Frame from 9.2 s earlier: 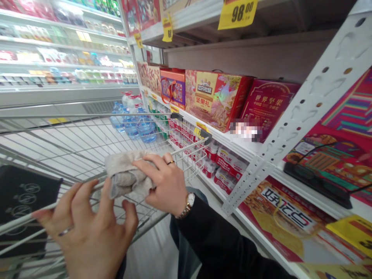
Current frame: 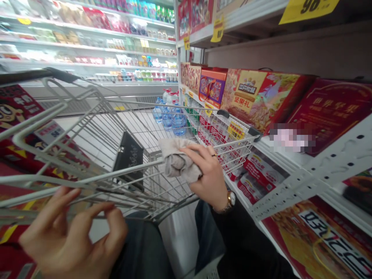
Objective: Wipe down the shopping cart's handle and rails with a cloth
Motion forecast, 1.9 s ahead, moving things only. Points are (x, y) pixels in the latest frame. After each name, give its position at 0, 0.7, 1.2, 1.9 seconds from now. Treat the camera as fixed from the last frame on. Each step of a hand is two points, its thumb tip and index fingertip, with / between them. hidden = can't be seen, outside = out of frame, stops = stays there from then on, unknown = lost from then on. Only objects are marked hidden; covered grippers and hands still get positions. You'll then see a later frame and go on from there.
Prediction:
light grey cloth: (179, 160) (193, 152) (212, 148) (214, 144)
left hand: (115, 211)/(106, 209) (164, 181)/(164, 164) (184, 174)/(186, 157) (185, 174)/(187, 154)
right hand: (189, 177)/(175, 153) (206, 168)/(195, 146) (218, 160)/(210, 141) (222, 158)/(215, 139)

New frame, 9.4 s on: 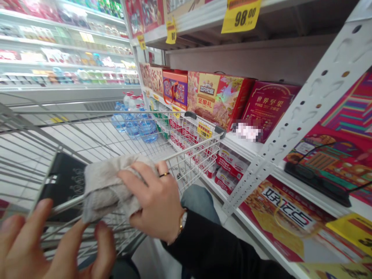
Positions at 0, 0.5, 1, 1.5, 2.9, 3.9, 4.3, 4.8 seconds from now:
light grey cloth: (112, 188) (120, 185) (129, 182) (126, 189) (38, 269) outside outside (124, 246)
right hand: (134, 201)/(121, 173) (135, 200)/(123, 173) (149, 200)/(128, 174) (144, 205)/(116, 182) (68, 273)/(22, 261) (111, 271)/(109, 259) outside/(110, 244) (127, 248)/(127, 244)

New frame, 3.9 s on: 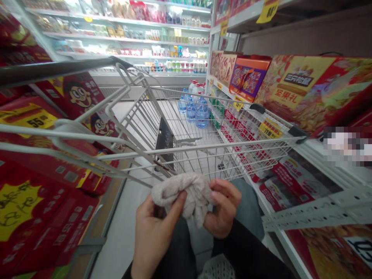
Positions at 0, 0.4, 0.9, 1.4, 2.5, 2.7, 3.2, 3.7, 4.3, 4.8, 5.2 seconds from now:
light grey cloth: (185, 194) (188, 197) (205, 189) (201, 186) (182, 170) (181, 170) (188, 171) (196, 167) (203, 167) (205, 164) (211, 163)
left hand: (186, 193)/(176, 184) (181, 189)/(176, 185) (194, 203)/(196, 187) (212, 217)/(213, 189) (166, 188)/(166, 178) (165, 188)/(166, 179) (166, 188)/(167, 177) (166, 189)/(170, 179) (167, 189)/(172, 180) (170, 188)/(175, 181) (172, 188)/(176, 181)
right hand: (196, 199)/(208, 190) (202, 217)/(197, 182) (205, 191)/(203, 189) (206, 198)/(204, 178) (176, 184)/(162, 171) (175, 186)/(161, 175) (187, 184)/(171, 175) (198, 179)/(180, 170) (207, 177)/(190, 168) (206, 179)/(189, 171) (215, 176)/(198, 166)

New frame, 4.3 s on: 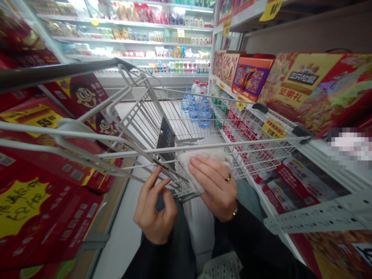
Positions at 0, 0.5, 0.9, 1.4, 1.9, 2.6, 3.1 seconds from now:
light grey cloth: (202, 167) (203, 164) (210, 163) (214, 165) (227, 160) (236, 158) (219, 168)
left hand: (167, 188)/(171, 180) (169, 187)/(174, 181) (171, 188)/(175, 180) (172, 188)/(175, 180) (174, 187)/(177, 179) (177, 186)/(180, 178) (177, 186)/(181, 179)
right hand: (206, 177)/(188, 168) (205, 179)/(188, 171) (214, 176)/(197, 166) (218, 175)/(202, 165) (229, 171)/(215, 161) (240, 168)/(228, 158) (221, 179)/(206, 169)

